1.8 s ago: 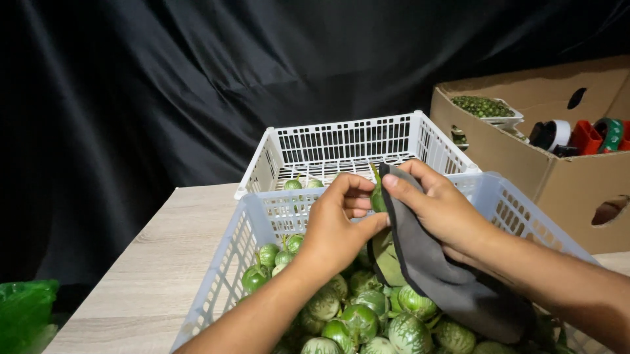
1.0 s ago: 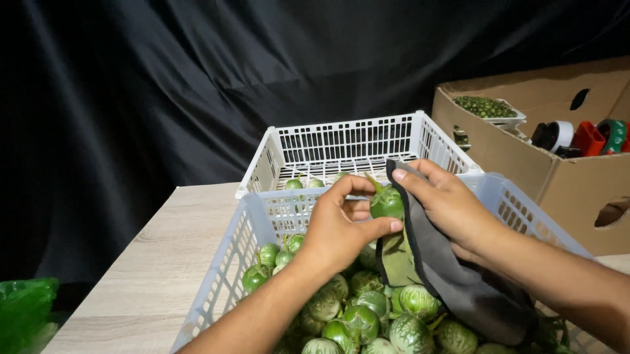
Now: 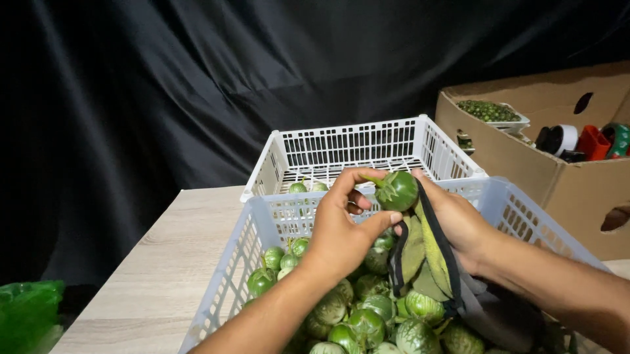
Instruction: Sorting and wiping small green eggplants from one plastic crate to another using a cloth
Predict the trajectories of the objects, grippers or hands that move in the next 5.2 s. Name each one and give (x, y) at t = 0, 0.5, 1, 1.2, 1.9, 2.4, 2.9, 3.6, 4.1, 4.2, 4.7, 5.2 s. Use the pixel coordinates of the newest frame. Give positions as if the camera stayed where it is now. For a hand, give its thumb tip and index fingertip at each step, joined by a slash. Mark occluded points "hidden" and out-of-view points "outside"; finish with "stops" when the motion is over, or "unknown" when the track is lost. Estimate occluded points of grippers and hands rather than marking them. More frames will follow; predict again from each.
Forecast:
grey and green cloth: (458, 280) (458, 283) (462, 303) (459, 308) (465, 308) (459, 302) (455, 297) (465, 288) (463, 283) (462, 279) (459, 265) (457, 271)
small green eggplant: (397, 191) (381, 188) (336, 180) (342, 180) (375, 191) (304, 148) hidden hidden hidden hidden hidden hidden
small green eggplant: hidden hidden hidden hidden hidden hidden hidden hidden hidden hidden (371, 207) (384, 222)
left hand: (397, 218)/(379, 179) (383, 214)/(366, 178) (340, 189)/(311, 167) (338, 184)/(316, 174) (354, 183)/(365, 176) (302, 149)/(303, 138) (324, 206)/(318, 216) (306, 180)/(310, 174) (381, 255)/(373, 249) (381, 255)/(368, 242) (381, 219)/(374, 190) (398, 249)/(387, 215)
right hand: (413, 179)/(395, 204) (399, 178)/(382, 203) (378, 209)/(368, 223) (375, 225)/(368, 234) (380, 273)/(370, 269) (379, 271)/(405, 271) (381, 273)/(412, 271) (388, 244)/(420, 245) (402, 209)/(405, 225) (406, 203)/(403, 220) (418, 169)/(407, 182) (406, 178)/(394, 196)

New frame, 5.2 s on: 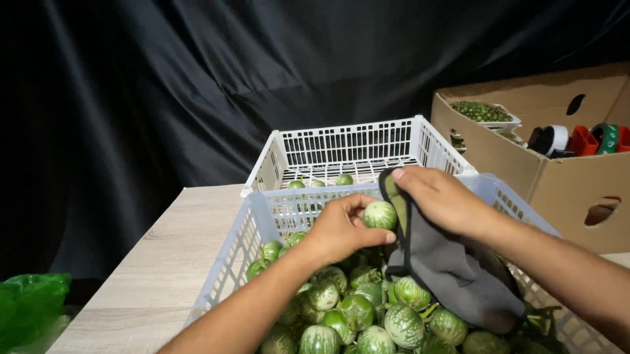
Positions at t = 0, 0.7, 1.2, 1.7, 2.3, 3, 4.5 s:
grey and green cloth: (448, 261) (447, 281) (451, 277) (446, 286) (455, 274) (453, 276) (442, 275)
small green eggplant: (380, 216) (370, 217) (385, 218) (389, 220) (395, 224) (384, 211) (373, 204)
left hand: (393, 241)/(383, 210) (381, 226)/(367, 224) (392, 240)/(375, 219) (375, 229)/(367, 234) (394, 249)/(395, 203) (392, 233)/(383, 192) (389, 221)/(366, 194)
right hand: (400, 174)/(389, 192) (373, 206)/(377, 209) (390, 184)/(383, 205) (364, 224)/(377, 216) (390, 185)/(387, 223) (378, 182)/(380, 207) (392, 185)/(374, 189)

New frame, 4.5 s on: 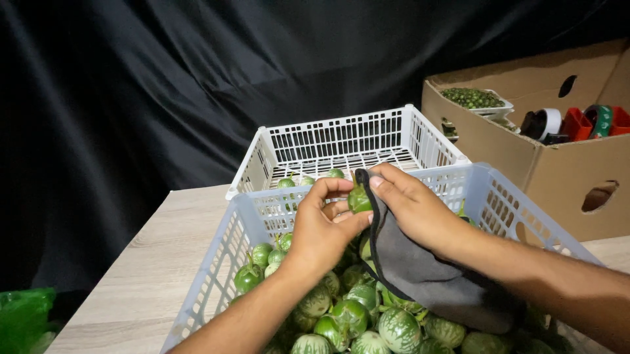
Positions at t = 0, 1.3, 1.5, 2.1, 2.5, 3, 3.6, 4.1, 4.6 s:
small green eggplant: (360, 200) (385, 205) (386, 206) (369, 205) (379, 208) (383, 198) (372, 205) (382, 210) (378, 212)
left hand: (377, 217)/(352, 189) (379, 224)/(380, 188) (386, 226)/(379, 187) (378, 219)/(358, 198) (386, 227)/(371, 197) (365, 208)/(360, 184) (378, 218)/(362, 199) (383, 230)/(375, 194) (386, 229)/(363, 202)
right hand: (378, 179)/(360, 183) (389, 170)/(377, 179) (389, 173)/(378, 186) (374, 178)/(361, 192) (382, 171)/(371, 189) (388, 167)/(373, 182) (376, 176)/(364, 194) (386, 176)/(376, 188) (378, 175)/(374, 190)

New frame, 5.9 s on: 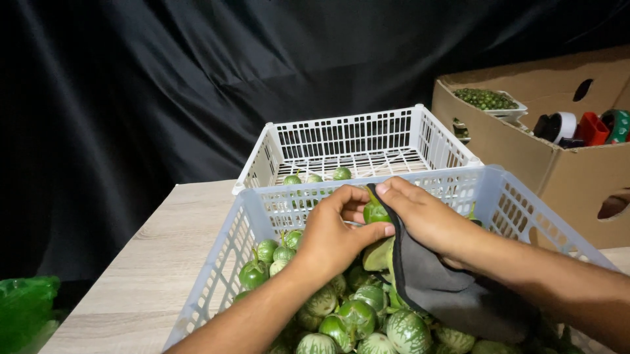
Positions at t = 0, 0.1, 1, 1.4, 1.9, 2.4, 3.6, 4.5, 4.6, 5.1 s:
grey and green cloth: (445, 277) (446, 278) (450, 272) (452, 263) (450, 250) (442, 276) (443, 269) (445, 267) (445, 268) (440, 267)
small green eggplant: (376, 213) (378, 214) (379, 213) (380, 210) (376, 206) (372, 208) (375, 191) (385, 189) (388, 193) (380, 191)
left hand: (391, 230)/(368, 200) (392, 231)/(371, 199) (395, 227)/(373, 197) (392, 224)/(372, 195) (385, 225)/(366, 194) (387, 225)/(369, 197) (378, 190)/(375, 187) (383, 203)/(380, 178) (384, 209)/(378, 174) (380, 206)/(374, 181)
right hand: (379, 183)/(372, 202) (382, 183)/(375, 203) (377, 187)/(380, 190) (386, 172)/(388, 175) (409, 141)/(402, 147) (378, 185)/(361, 183) (395, 165)/(374, 181) (404, 163)/(386, 182) stops

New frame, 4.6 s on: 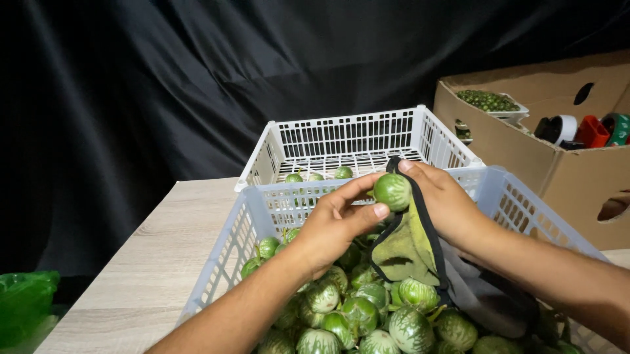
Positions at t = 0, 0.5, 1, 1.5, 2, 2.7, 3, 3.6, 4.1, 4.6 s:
small green eggplant: (392, 192) (383, 190) (372, 196) (389, 204) (400, 194) (391, 202) (401, 212) (384, 195) (381, 197) (367, 186)
left hand: (388, 208)/(382, 173) (384, 205)/(377, 180) (379, 214)/(369, 194) (397, 227)/(386, 187) (395, 223)/(363, 167) (402, 220)/(384, 204) (405, 236)/(395, 189) (395, 219)/(374, 184) (392, 215)/(364, 197) (375, 195)/(351, 183)
right hand: (407, 166)/(390, 182) (408, 166)/(390, 180) (371, 202)/(375, 186) (397, 167)/(383, 193) (410, 152)/(398, 173) (398, 167)/(391, 183) (396, 172)/(386, 186) (384, 154)/(370, 199) (398, 170)/(393, 206) (386, 167)/(377, 205)

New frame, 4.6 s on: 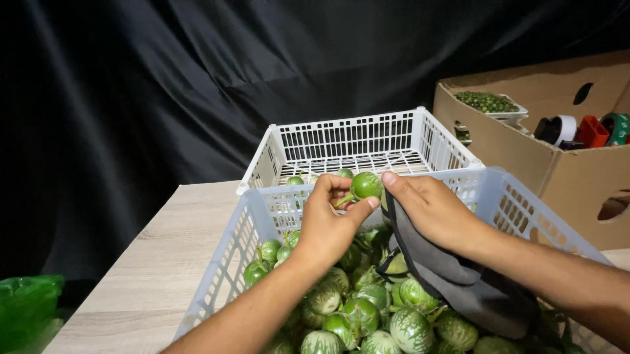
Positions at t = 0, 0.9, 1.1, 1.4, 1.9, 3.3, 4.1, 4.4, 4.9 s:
grey and green cloth: (455, 273) (453, 291) (452, 291) (462, 290) (455, 274) (466, 276) (462, 260) (460, 251) (461, 252)
small green eggplant: (366, 188) (356, 185) (355, 187) (336, 167) hidden hidden hidden hidden hidden
small green eggplant: hidden hidden hidden hidden hidden hidden hidden (371, 204) (377, 185)
left hand: (375, 197)/(351, 186) (339, 157)/(363, 186) (340, 162)/(364, 190) (333, 154)/(337, 171) (334, 179)/(329, 175) (325, 165)/(328, 163) (369, 248)/(336, 223) (367, 188)/(364, 204) (380, 188)/(365, 174)
right hand: (385, 169)/(377, 207) (365, 224)/(393, 254) (366, 227)/(392, 255) (379, 233)/(405, 255) (384, 235)/(419, 255) (386, 218)/(425, 235) (397, 159)/(395, 183) (408, 149)/(403, 170) (413, 141)/(389, 160)

